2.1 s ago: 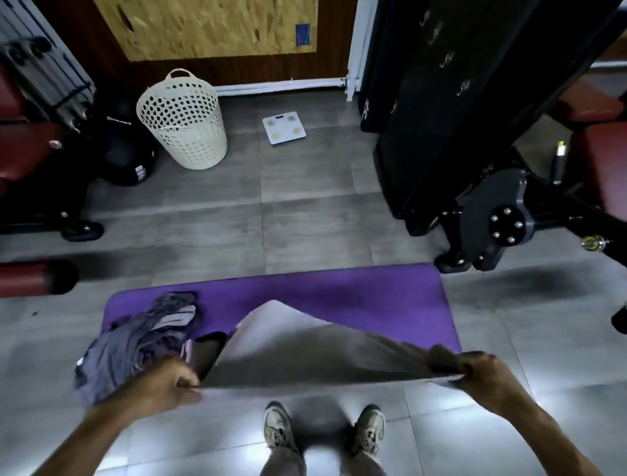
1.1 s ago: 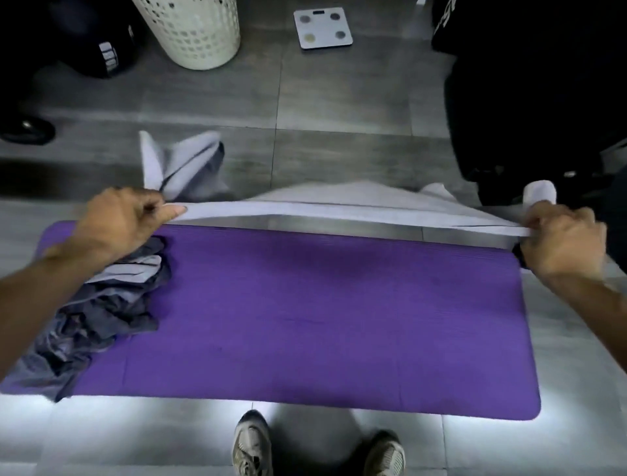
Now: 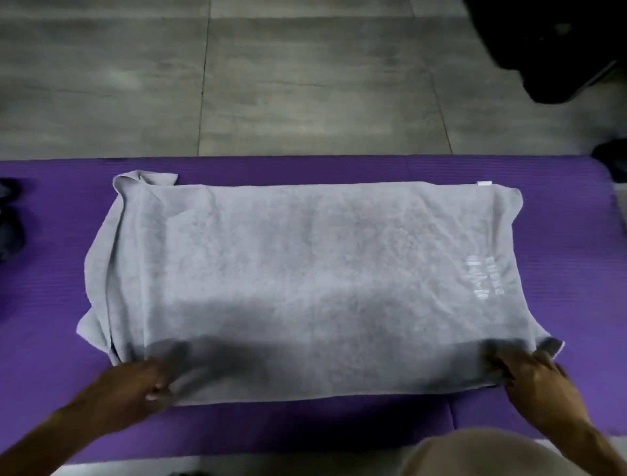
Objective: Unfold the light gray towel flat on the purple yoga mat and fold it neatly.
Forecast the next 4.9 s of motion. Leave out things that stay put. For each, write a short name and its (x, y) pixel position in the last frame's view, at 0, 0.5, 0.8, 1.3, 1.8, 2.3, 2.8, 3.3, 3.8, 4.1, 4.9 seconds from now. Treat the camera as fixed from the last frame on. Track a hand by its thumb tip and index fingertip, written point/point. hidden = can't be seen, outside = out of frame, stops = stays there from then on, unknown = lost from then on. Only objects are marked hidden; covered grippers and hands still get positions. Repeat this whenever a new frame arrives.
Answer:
light gray towel: (313, 290) (294, 280) (314, 271) (305, 275) (315, 291) (310, 293) (341, 271) (277, 274) (244, 286) (225, 300) (218, 312)
left hand: (155, 403)/(171, 381) (346, 312)/(358, 287) (384, 345)/(388, 275) (384, 369)/(379, 282) (375, 343)/(385, 269) (408, 419)/(416, 408) (144, 297)/(139, 286) (64, 340)/(66, 339) (70, 329)/(69, 343) (33, 404)/(11, 415) (84, 418)/(65, 409)
right hand: (526, 412)/(498, 372) (529, 338)/(540, 336) (576, 358)/(598, 348) (499, 217)/(516, 199) (522, 364)/(536, 344) (523, 373)/(534, 347) (274, 302)/(263, 282) (226, 292)/(219, 267) (185, 251)/(181, 246) (116, 205)/(126, 194) (114, 219)/(110, 211)

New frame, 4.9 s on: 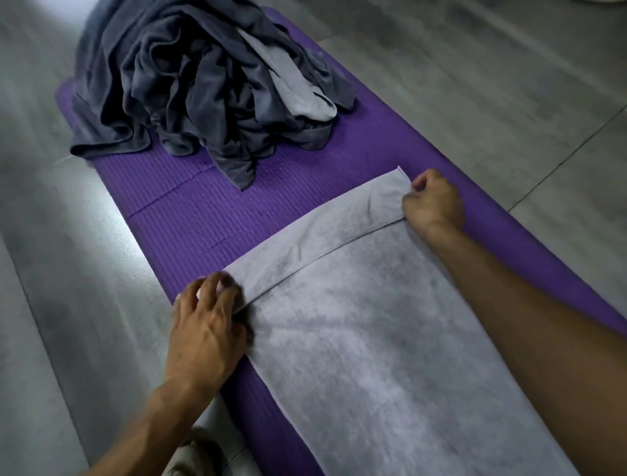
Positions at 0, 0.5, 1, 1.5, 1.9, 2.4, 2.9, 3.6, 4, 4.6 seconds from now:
light gray towel: (416, 383) (412, 384) (423, 387) (425, 396) (523, 471) (505, 467) (492, 475) outside outside outside
left hand: (241, 326)/(234, 298) (248, 322)/(239, 313) (249, 328)/(240, 309) (234, 337)/(245, 287) (298, 390)/(313, 349) outside outside (244, 273)/(246, 246) (287, 291)/(269, 283) outside
right hand: (408, 201)/(409, 191) (413, 203)/(410, 198) (401, 182)/(399, 185) (376, 209)/(369, 194) (345, 404)/(348, 356) outside outside outside/(393, 436) outside/(403, 446) (551, 401)/(541, 383)

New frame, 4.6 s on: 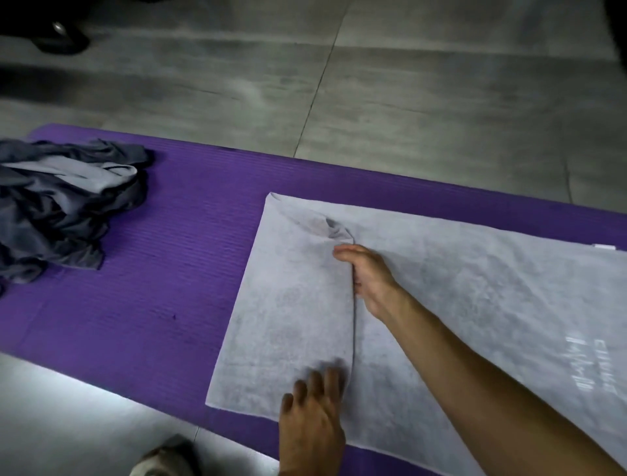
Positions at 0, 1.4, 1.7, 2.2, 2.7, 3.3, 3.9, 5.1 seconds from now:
light gray towel: (411, 329) (454, 343) (454, 349) (427, 339) (407, 338) (317, 298) (324, 312) (379, 332)
left hand: (325, 437)/(331, 380) outside (395, 405)/(394, 402) (300, 403)/(289, 373) (285, 399)/(275, 387) (190, 346)/(181, 324) (226, 358)/(201, 337) outside
right hand: (327, 250)/(329, 244) (481, 237)/(482, 224) (419, 264)/(419, 245) (321, 237)/(327, 211) (317, 228)/(329, 238) (193, 296)/(193, 287) (248, 221)/(252, 208) (481, 246)/(482, 232)

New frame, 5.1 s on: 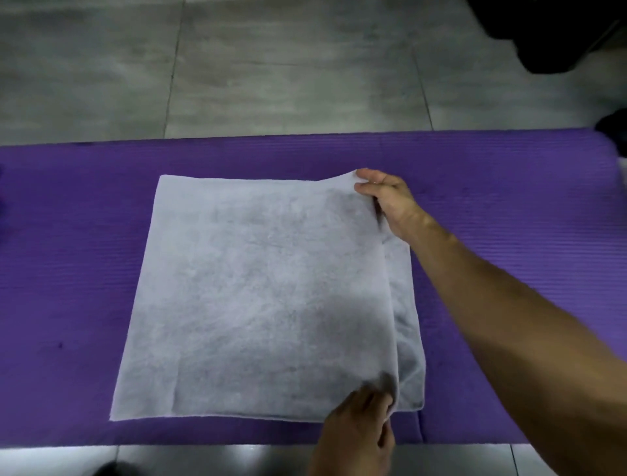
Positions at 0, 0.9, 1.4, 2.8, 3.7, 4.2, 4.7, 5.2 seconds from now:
light gray towel: (272, 294) (286, 291) (286, 291) (285, 299) (287, 305) (291, 277) (283, 316) (288, 312)
left hand: (391, 435)/(396, 408) (355, 354)/(360, 343) (224, 192)/(206, 170) (160, 382)/(140, 362) (116, 375)/(131, 374) (169, 377)/(194, 333) (168, 370)/(180, 361) (167, 317)/(163, 314)
right hand: (352, 187)/(353, 174) (353, 218)/(361, 193) (341, 230)/(354, 202) (397, 379)/(423, 353) (440, 353)/(427, 353) (407, 360)/(387, 322) (419, 359)/(405, 338) (410, 304)/(414, 304)

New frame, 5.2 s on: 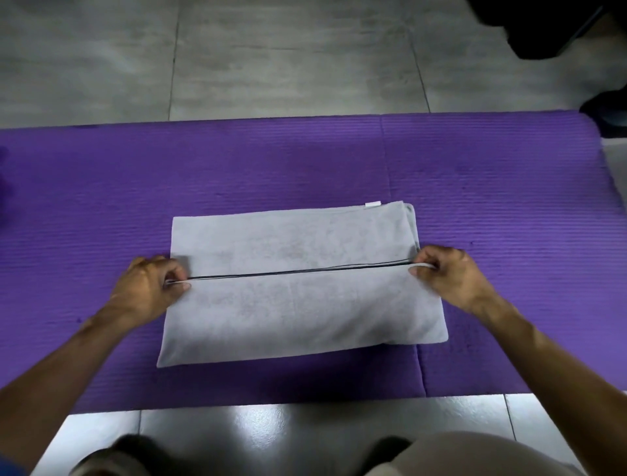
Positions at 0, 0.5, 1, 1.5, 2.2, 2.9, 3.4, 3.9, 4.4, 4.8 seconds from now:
light gray towel: (299, 283) (301, 277) (299, 261) (298, 262) (300, 259) (304, 262) (301, 262) (299, 259) (301, 261) (341, 259)
left hand: (182, 291)/(179, 287) (165, 275)/(168, 270) (172, 225)/(172, 217) (227, 272)/(216, 247) (229, 266)/(206, 241) (201, 301)/(178, 284) (225, 235)/(207, 214) (201, 304)/(185, 273) (189, 279)/(187, 279) (274, 277)/(265, 240)
right hand: (413, 273)/(417, 272) (418, 254)/(420, 251) (400, 204)/(400, 200) (358, 250)/(370, 221) (357, 245)/(376, 214) (341, 289)/(348, 258) (363, 224)/(377, 199) (362, 222)/(377, 196) (340, 246)/(343, 223) (298, 255)/(296, 237)

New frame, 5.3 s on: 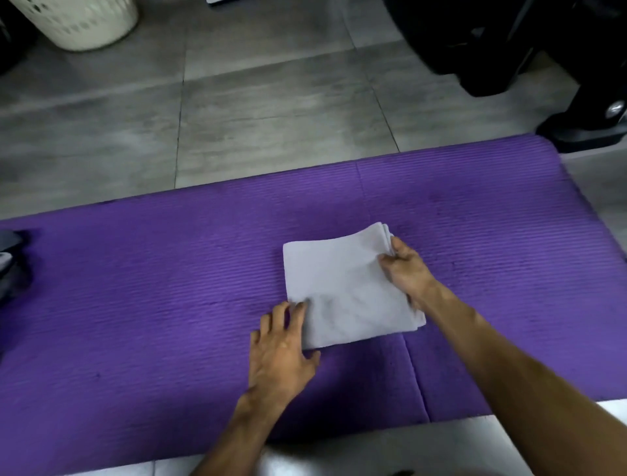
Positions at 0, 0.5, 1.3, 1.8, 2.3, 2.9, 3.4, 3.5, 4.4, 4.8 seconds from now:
light gray towel: (348, 289) (356, 287) (357, 305) (352, 302) (352, 302) (362, 326) (346, 364) (347, 364) (336, 353) (337, 353)
left hand: (319, 353)/(302, 306) (317, 354)/(315, 323) (320, 298)/(294, 271) (335, 337)/(320, 305) (317, 383)/(334, 349) (298, 332)/(309, 315) (291, 333)/(282, 338) (286, 329)/(281, 337) (318, 345)/(289, 318) (320, 388)/(295, 358)
right hand: (379, 257)/(374, 241) (395, 254)/(385, 241) (352, 279)/(359, 249) (347, 280)/(358, 248) (379, 361)/(373, 315) (420, 333)/(415, 312) (373, 304)/(373, 290) (373, 297)/(374, 287) (328, 329)/(334, 293) (329, 331)/(336, 294)

